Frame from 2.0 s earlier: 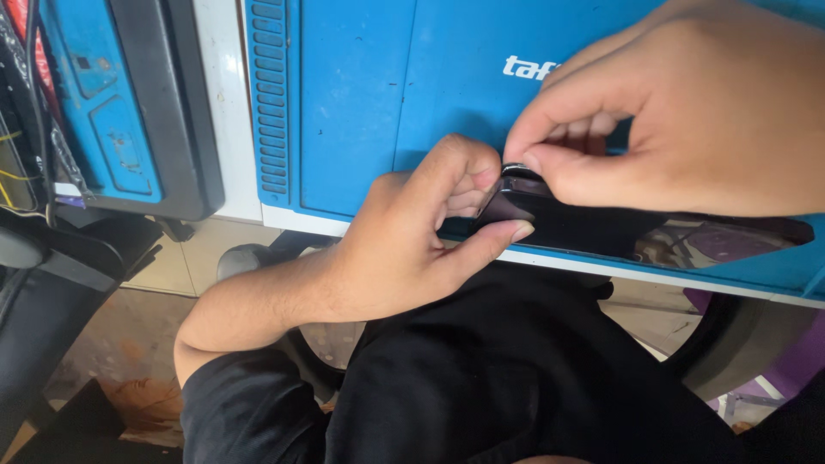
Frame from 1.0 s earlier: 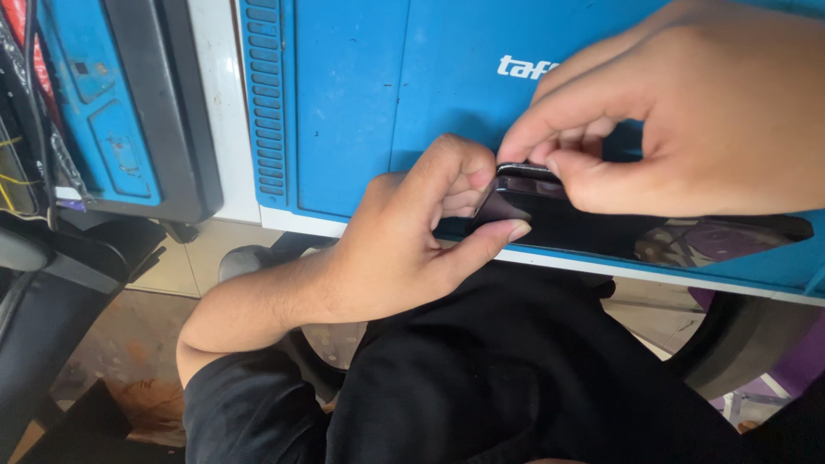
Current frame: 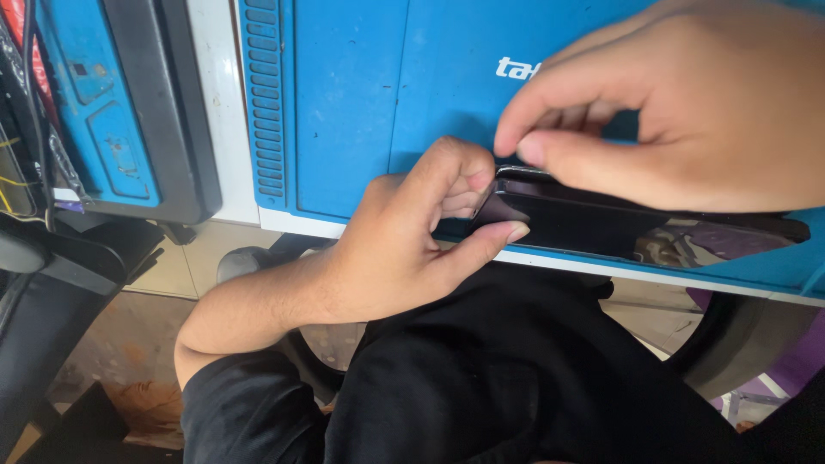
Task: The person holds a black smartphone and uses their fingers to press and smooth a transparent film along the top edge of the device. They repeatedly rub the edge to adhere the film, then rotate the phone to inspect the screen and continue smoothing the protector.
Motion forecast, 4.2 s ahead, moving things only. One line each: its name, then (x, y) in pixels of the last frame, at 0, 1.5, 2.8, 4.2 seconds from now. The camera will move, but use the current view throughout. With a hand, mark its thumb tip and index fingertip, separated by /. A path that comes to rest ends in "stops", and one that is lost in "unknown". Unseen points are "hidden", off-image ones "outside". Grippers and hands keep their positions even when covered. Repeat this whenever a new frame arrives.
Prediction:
right hand: (534, 151)/(517, 140) (563, 166)/(520, 151) (531, 170)/(512, 154) (546, 123)/(580, 115)

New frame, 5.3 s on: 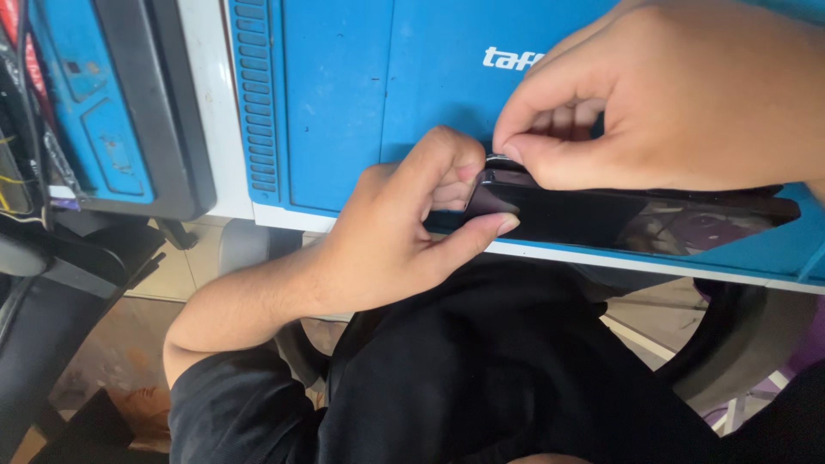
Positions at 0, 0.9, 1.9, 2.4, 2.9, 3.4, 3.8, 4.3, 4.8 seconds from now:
right hand: (528, 161)/(524, 147) (542, 143)/(515, 143) (517, 161)/(517, 145) (520, 163)/(513, 147) (525, 162)/(511, 140) (529, 156)/(520, 105) (531, 153)/(527, 108) (525, 152)/(515, 94) (525, 150)/(507, 76)

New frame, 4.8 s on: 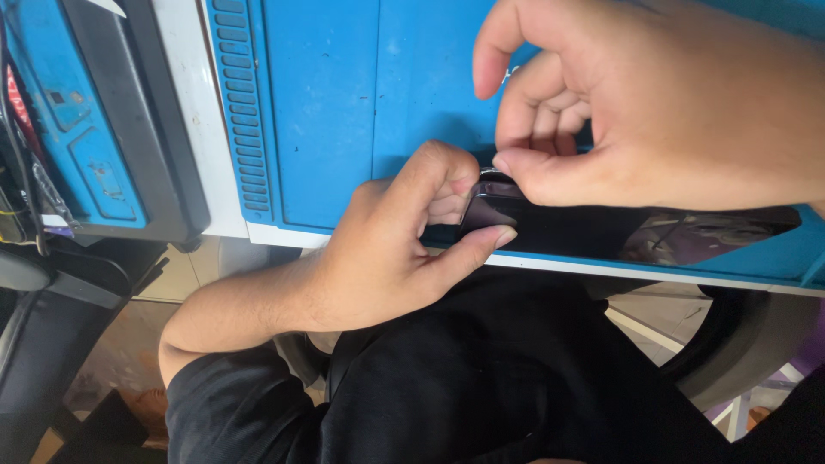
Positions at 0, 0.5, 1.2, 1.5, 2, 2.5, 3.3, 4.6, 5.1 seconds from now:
right hand: (521, 161)/(501, 85) (536, 153)/(519, 110) (526, 167)/(512, 93) (527, 167)/(511, 93) (554, 163)/(535, 105) (539, 181)/(529, 167) (533, 149)/(521, 138) (517, 180)/(514, 166) (529, 180)/(511, 161)

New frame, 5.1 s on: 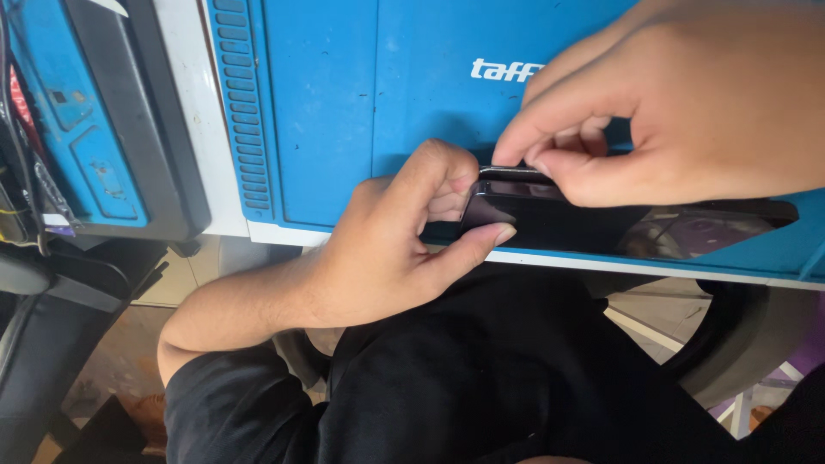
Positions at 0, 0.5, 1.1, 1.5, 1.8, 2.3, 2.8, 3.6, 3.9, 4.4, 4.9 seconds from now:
right hand: (524, 175)/(506, 156) (532, 175)/(512, 160) (526, 176)/(509, 166) (549, 179)/(504, 165) (531, 174)/(510, 162) (549, 175)/(508, 166) (533, 179)/(521, 164) (562, 116)/(592, 117) (545, 127)/(536, 111) (528, 173)/(524, 159) (538, 169)/(522, 158)

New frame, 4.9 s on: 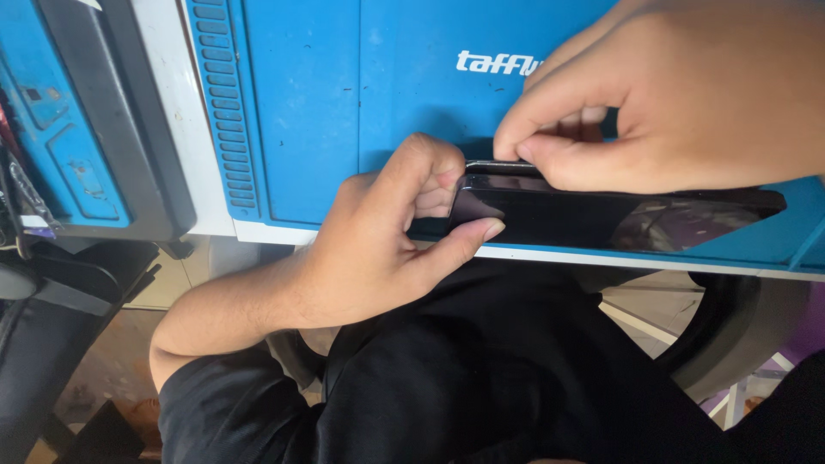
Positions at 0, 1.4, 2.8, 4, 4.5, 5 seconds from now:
black smartphone: (607, 214) (608, 217) (608, 219) (607, 222) (605, 217) (596, 229)
right hand: (529, 168)/(513, 157) (526, 174)/(510, 162) (518, 177)/(512, 163) (542, 177)/(516, 166) (549, 177)/(524, 163) (547, 165)/(567, 155)

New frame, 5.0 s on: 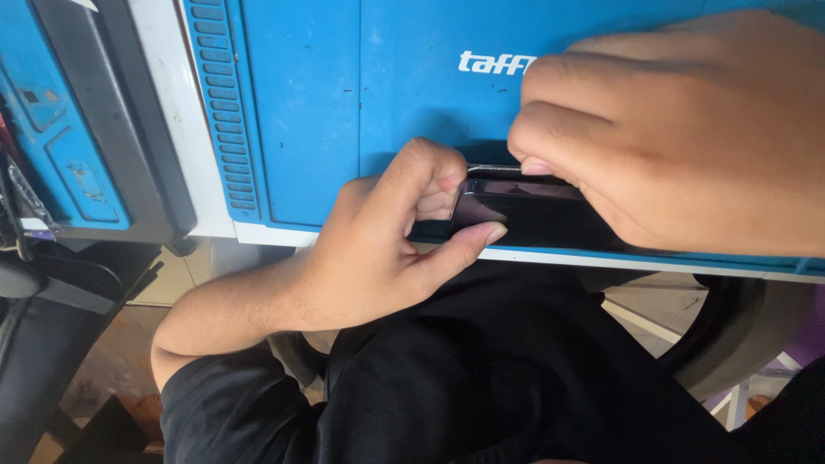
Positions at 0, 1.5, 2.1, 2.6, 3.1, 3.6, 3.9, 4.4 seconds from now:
black smartphone: (599, 228) (626, 220) (615, 219) (660, 228) (650, 224) (638, 230) stops
left hand: (491, 230)/(454, 190) (506, 217)/(469, 174) (502, 229)/(467, 185) (529, 233)/(494, 191) (530, 225)/(493, 183) (515, 240)/(476, 198) stops
right hand: (550, 163)/(570, 152) (533, 449)/(493, 383) (673, 158)/(651, 118) (597, 184)/(587, 167) (592, 154)/(613, 135) (575, 155)/(559, 140) (556, 175)/(540, 153) (590, 169)/(537, 161)

